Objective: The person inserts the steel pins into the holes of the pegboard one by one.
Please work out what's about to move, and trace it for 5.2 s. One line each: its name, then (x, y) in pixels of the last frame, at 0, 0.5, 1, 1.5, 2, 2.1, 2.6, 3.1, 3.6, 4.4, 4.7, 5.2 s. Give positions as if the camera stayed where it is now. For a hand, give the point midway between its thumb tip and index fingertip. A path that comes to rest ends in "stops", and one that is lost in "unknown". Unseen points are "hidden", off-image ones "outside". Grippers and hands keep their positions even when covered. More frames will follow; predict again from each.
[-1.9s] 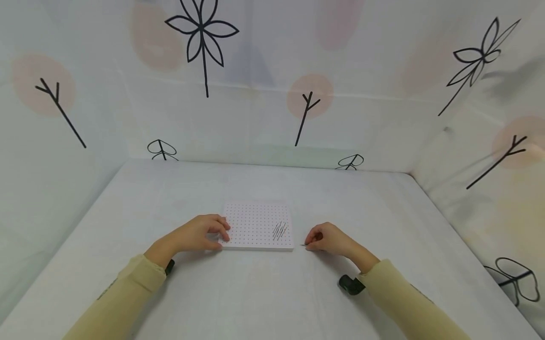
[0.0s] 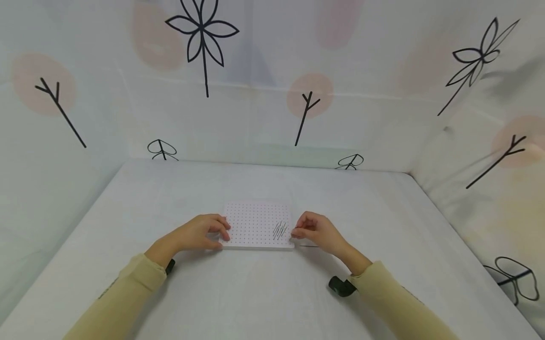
thin steel pin: (310, 246) (310, 246) (310, 246) (310, 246) (310, 246) (310, 246) (310, 246) (307, 246) (308, 244) (301, 227) (293, 227) (288, 229)
right hand: (302, 233) (298, 234) (295, 236) (293, 239) (303, 240) (305, 240) (313, 245) (314, 250) (314, 248) (307, 228) (303, 225) (299, 224)

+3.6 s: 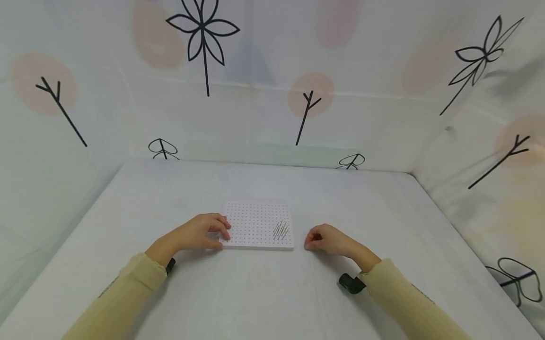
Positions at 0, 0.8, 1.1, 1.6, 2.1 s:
thin steel pin: (308, 244) (301, 227) (293, 227) (288, 229) (287, 230)
right hand: (314, 248) (307, 228) (304, 225) (299, 224) (296, 229)

